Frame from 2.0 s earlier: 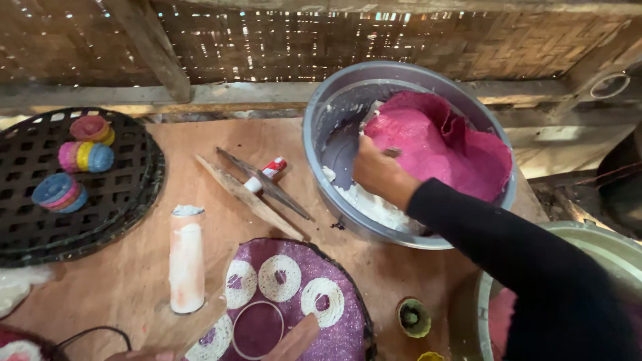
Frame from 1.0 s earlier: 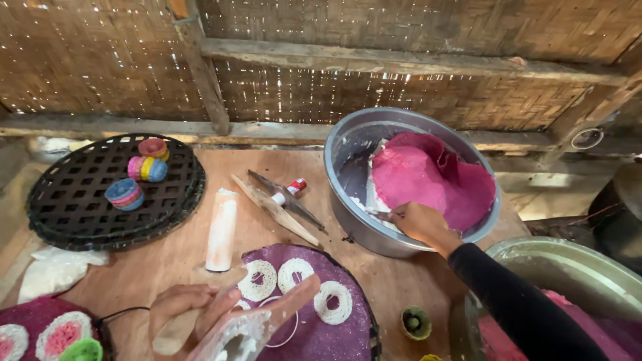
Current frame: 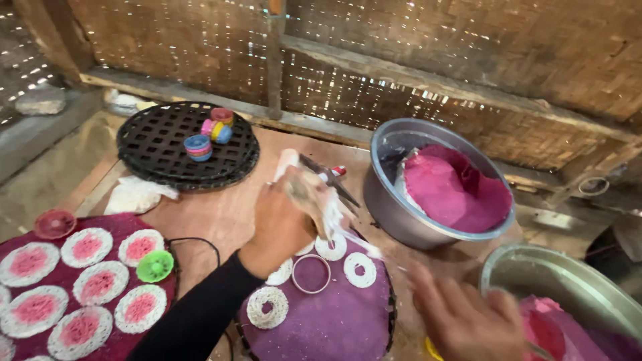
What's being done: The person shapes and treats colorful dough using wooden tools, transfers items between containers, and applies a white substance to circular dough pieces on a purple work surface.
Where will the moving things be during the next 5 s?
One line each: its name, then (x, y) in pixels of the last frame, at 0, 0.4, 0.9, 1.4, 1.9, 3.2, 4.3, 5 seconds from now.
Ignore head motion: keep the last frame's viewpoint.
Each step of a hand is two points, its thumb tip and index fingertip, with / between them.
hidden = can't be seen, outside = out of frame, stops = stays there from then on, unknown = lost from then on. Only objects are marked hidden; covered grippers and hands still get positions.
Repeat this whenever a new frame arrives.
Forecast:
wooden press plunger with cross handle: (285, 175) (283, 182) (322, 242) (395, 307) (414, 295) (343, 238) (341, 253) (328, 258)
wooden dough press with brass barrel: (323, 209) (317, 214) (230, 209) (261, 224) (311, 302) (320, 257) (319, 263) (311, 267)
wooden-handled dough knife: (391, 263) (358, 256) hidden hidden hidden hidden hidden hidden
left hand: (330, 212)/(321, 190) (331, 208)/(311, 180) (255, 209)/(269, 192) (292, 234)/(294, 218) (325, 328)/(321, 295) (266, 190)/(290, 190) (274, 205)/(276, 221) (262, 206)/(267, 222)
right hand: (423, 291)/(422, 262) (376, 295)/(382, 280) (428, 210)/(434, 206) (399, 292)/(359, 282) (385, 348)/(409, 276) (386, 263)/(372, 288) (366, 274)/(388, 296) (350, 277)/(376, 300)

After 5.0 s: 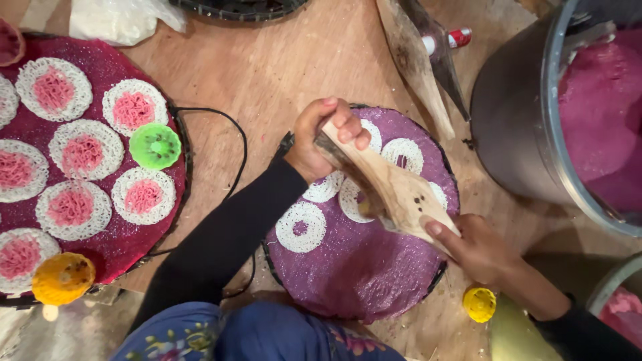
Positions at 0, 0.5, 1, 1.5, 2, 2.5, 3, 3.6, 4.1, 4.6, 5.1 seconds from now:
wooden press plunger with cross handle: (406, 196) (438, 180) (364, 183) (362, 178) (342, 185) (375, 263) (554, 289) (511, 344) (469, 288) outside outside
wooden dough press with brass barrel: (379, 199) (395, 175) (323, 206) (325, 208) (311, 218) (334, 276) (503, 264) (477, 314) (415, 280) (434, 329) outside
thin plastic ring mold: (361, 200) (361, 200) (359, 204) (356, 208) (366, 242) (347, 233) stops
left hand: (331, 92)/(334, 122) (405, 219)/(412, 188) (363, 219)/(358, 171) (368, 221)/(361, 171) (351, 236)/(344, 187) (368, 303)/(374, 252) (260, 229)/(247, 219) (297, 160)/(292, 149) (413, 307)/(464, 268) (407, 304)/(413, 286) outside
right hand: (425, 222)/(443, 250) (462, 222)/(436, 224) (349, 228)/(342, 205) (353, 241)/(356, 200) (358, 276)/(367, 227) (468, 324)/(434, 261) (439, 291)/(443, 284) (415, 336)/(419, 323) (435, 358)/(438, 327) (596, 323)/(621, 257) outside

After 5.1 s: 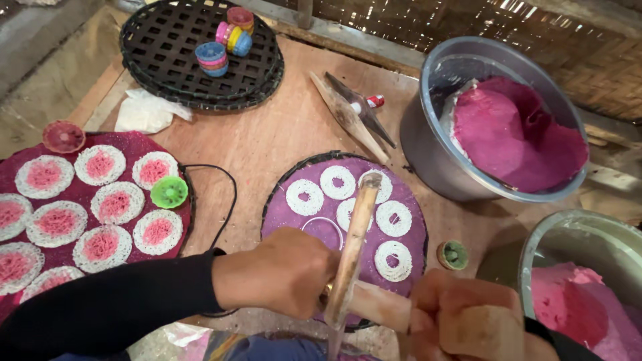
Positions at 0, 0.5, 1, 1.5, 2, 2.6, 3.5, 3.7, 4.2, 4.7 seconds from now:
wooden press plunger with cross handle: (461, 326) (565, 233) (364, 132) (342, 113) (346, 122) (361, 129) (283, 102) (265, 120) (254, 105) (248, 99)
wooden dough press with brass barrel: (343, 281) (338, 280) (378, 251) (382, 198) (373, 206) (366, 211) (336, 166) (355, 189) (309, 146) (302, 141)
wooden-handled dough knife: hidden hidden hidden (457, 104) (463, 140) (472, 150) (430, 200) (404, 186) (431, 202) (365, 234)
left hand: (322, 303)/(333, 282) (355, 299)/(365, 267) (360, 225)/(353, 224) (344, 183)/(346, 173) (350, 187)/(360, 181) (375, 194)/(381, 168) (351, 129)/(323, 122) (340, 166)/(333, 161) (311, 138)/(290, 123) (278, 120)/(311, 125)
right hand: (413, 307)/(436, 323) (388, 242)/(392, 228) (473, 145)/(480, 136) (491, 101)/(493, 104) (483, 138)/(487, 141) (495, 155)/(495, 158) (468, 226)/(460, 221) (429, 211)/(426, 190) (449, 254)/(462, 224) (380, 263)/(384, 238)

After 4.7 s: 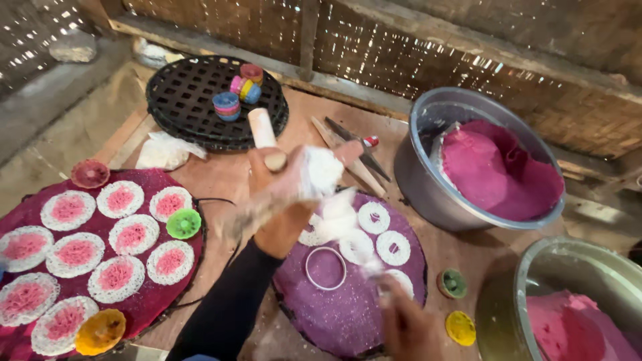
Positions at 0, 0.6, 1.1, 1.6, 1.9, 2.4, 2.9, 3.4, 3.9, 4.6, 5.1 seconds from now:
wooden press plunger with cross handle: (265, 140) (255, 135) (350, 255) (478, 284) (480, 295) (437, 306) (405, 291) (405, 225) (375, 216) (363, 228) (366, 233)
wooden dough press with brass barrel: (311, 175) (290, 170) (241, 193) (337, 238) (345, 276) (359, 308) (358, 298) (343, 235) (343, 239) (336, 245) (343, 248)
wooden-handled dough knife: (369, 263) (411, 214) (476, 194) stops
left hand: (290, 158)/(318, 162) (304, 186)/(305, 172) (312, 169)/(338, 152) (349, 243)/(348, 223) (359, 300)/(362, 263) (368, 332)/(362, 300) (360, 323)/(362, 300) (272, 161)/(319, 126) (283, 187)/(326, 148) (277, 181)/(293, 183) (289, 186)/(297, 192)
right hand: (386, 289)/(388, 264) (430, 273)/(432, 268) (429, 234)/(366, 214) (487, 291)/(457, 257) (441, 331)/(488, 267) (403, 341)/(439, 281) (390, 345)/(415, 266) (442, 267)/(399, 273) (428, 254)/(399, 270) (409, 260)/(399, 268) (408, 262)/(406, 281)

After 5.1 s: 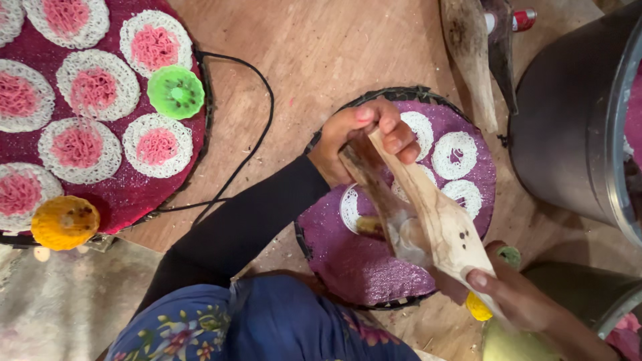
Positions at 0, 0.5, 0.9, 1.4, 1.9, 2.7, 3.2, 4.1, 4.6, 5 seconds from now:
wooden press plunger with cross handle: (443, 226) (429, 208) (439, 229) (472, 228) (374, 190) (380, 221) (384, 219) (373, 192) (337, 193) (400, 166)
wooden dough press with brass barrel: (399, 226) (389, 207) (402, 232) (405, 226) (318, 215) (328, 234) (332, 232) (337, 203) (304, 203) (360, 177)
thin plastic ring mold: (364, 209) (364, 209) (364, 209) (364, 209) (353, 225) (328, 208) (309, 195) stops
left hand: (368, 113)/(378, 133) (366, 78)/(369, 109) (368, 86)/(390, 119) (423, 265)/(431, 223) (358, 247)/(359, 199) (347, 268)/(342, 235) (150, 60)/(282, 87) (243, 73)/(259, 117) (203, 64)/(222, 105) (271, 153)/(324, 129)
right hand: (471, 272)/(446, 268) (443, 258)/(439, 260) (459, 272)/(448, 277) (382, 288)/(401, 232) (341, 259)/(360, 216) (452, 317)/(398, 242) (432, 255)/(385, 226) (396, 213)/(420, 227) (361, 216)/(385, 240) (413, 223)/(415, 237)

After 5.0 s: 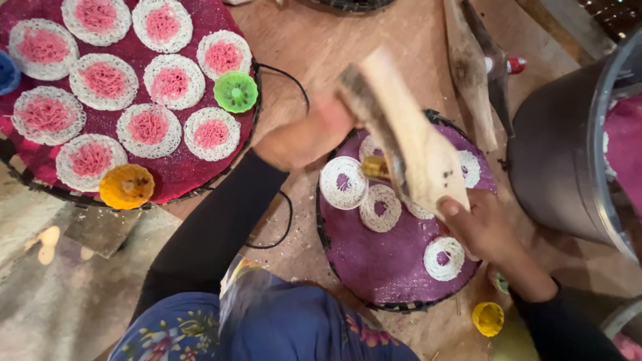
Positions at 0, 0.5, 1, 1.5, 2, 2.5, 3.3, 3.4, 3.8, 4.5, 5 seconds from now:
wooden press plunger with cross handle: (426, 155) (390, 146) (375, 136) (370, 128) (370, 129) (360, 129) (357, 182) (371, 204) (478, 249) (599, 296) (496, 345)
wooden dough press with brass barrel: (391, 165) (347, 173) (338, 165) (334, 161) (336, 162) (330, 160) (326, 203) (339, 225) (446, 235) (550, 277) (465, 318)
thin plastic ring mold: (343, 183) (338, 195) (338, 196) (340, 197) (346, 196) (372, 210) (426, 282) (448, 307) stops
round tray with purple cloth: (406, 211) (406, 211) (406, 211) (406, 211) (406, 211) (406, 211) (406, 211) (406, 211) (398, 220) (385, 210) (385, 210)
left hand: (350, 102)/(382, 96) (386, 177)/(382, 131) (377, 171)/(368, 123) (376, 168)/(370, 122) (377, 172)/(372, 127) (377, 174)/(369, 130) (373, 226)/(370, 180) (380, 244)/(383, 207) (404, 304)/(417, 288) (306, 289)/(335, 282) (321, 209)/(360, 187)
right hand: (440, 201)/(439, 222) (337, 197)/(337, 173) (330, 197)/(335, 190) (333, 206)/(329, 191) (334, 216)/(348, 167) (376, 229)/(380, 177) (401, 282)/(452, 250) (461, 294)/(508, 265) (427, 296)/(427, 282) (487, 287)/(498, 283) (424, 338)/(433, 337)

